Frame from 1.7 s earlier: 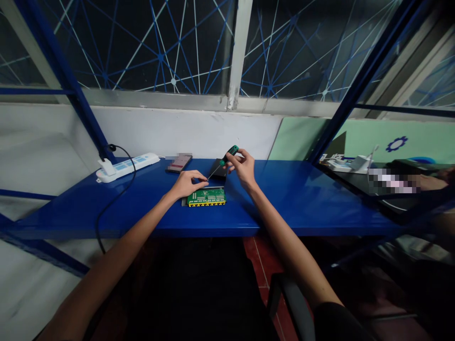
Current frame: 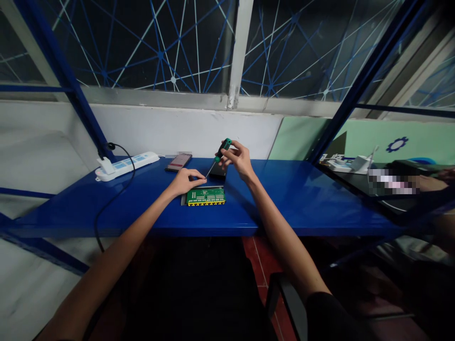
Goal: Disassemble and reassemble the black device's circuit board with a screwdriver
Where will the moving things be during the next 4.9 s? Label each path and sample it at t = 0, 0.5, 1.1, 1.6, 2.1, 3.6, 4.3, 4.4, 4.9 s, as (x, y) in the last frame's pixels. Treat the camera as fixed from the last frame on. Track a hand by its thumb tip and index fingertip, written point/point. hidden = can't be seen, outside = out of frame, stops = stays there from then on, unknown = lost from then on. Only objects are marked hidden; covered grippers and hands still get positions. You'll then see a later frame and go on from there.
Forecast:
green and black screwdriver: (219, 156) (213, 154) (207, 164) (207, 166) (205, 168) (207, 168) stops
left hand: (206, 181)/(206, 182) (205, 175)/(206, 180) (208, 191)/(207, 192) (208, 194)/(207, 195) stops
right hand: (220, 150)/(220, 144) (212, 146)/(216, 144) (205, 161)/(209, 155) (203, 166)/(206, 159) (202, 167)/(204, 159) (203, 165)/(202, 148) stops

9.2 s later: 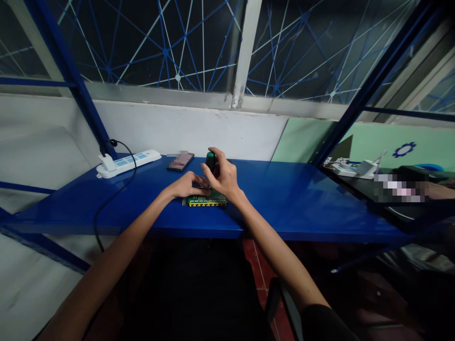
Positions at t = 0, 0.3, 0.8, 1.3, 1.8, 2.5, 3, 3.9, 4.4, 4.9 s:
green and black screwdriver: (211, 168) (209, 168) (211, 168) (211, 168) (211, 169) (210, 168) (210, 169) (220, 160) (218, 162) (217, 164)
left hand: (209, 194)/(209, 193) (209, 194)/(209, 192) (209, 194)/(209, 193) (209, 194)/(209, 192) (209, 195)/(209, 192) (209, 195)/(210, 192) (209, 195)/(209, 193) (200, 179)/(209, 178) (201, 183)/(211, 179) (201, 183)/(211, 180)
right hand: (205, 166)/(209, 150) (206, 166)/(208, 150) (205, 166)/(209, 150) (206, 165)/(209, 150) (206, 166)/(209, 150) (207, 165)/(208, 150) (205, 166)/(208, 151) (221, 155)/(225, 145) (218, 157)/(222, 147) (217, 158)/(221, 148)

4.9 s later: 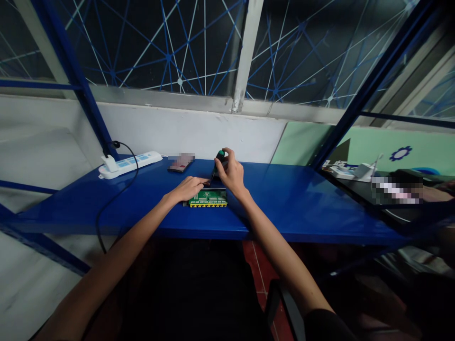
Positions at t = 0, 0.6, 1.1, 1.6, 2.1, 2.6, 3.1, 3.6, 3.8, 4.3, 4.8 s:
green and black screwdriver: (218, 166) (221, 161) (222, 160) (220, 160) (220, 161) (223, 158) stops
right hand: (218, 160)/(222, 151) (224, 155)/(229, 146) (226, 154)/(233, 141) (224, 154)/(231, 142) (223, 155)/(230, 142) (227, 152)/(235, 141) stops

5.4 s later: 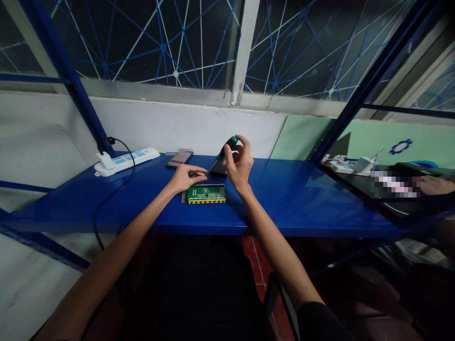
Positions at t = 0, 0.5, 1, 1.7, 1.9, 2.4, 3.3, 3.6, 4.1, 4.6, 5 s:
left hand: (207, 178)/(209, 173) (208, 179)/(209, 174) (208, 180)/(209, 176) (211, 182)/(218, 180) (212, 184)/(219, 181) (212, 187)/(219, 182) (213, 192)/(219, 185) stops
right hand: (227, 147)/(235, 134) (226, 148)/(234, 135) (226, 148)/(234, 133) (224, 149)/(226, 138) (222, 151)/(224, 139) (220, 152)/(222, 141) (221, 154)/(225, 142) (220, 153)/(220, 142) stops

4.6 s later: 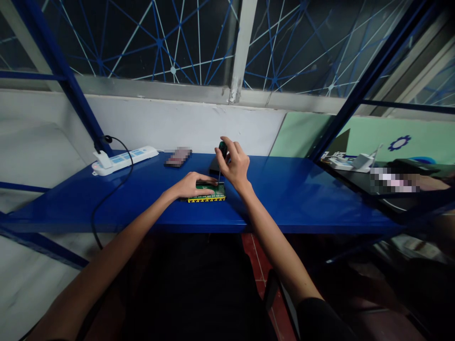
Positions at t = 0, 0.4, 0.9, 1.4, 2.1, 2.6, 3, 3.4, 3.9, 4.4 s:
left hand: (214, 193)/(218, 184) (214, 192)/(218, 184) (216, 183)/(219, 183) (222, 179)/(222, 177) stops

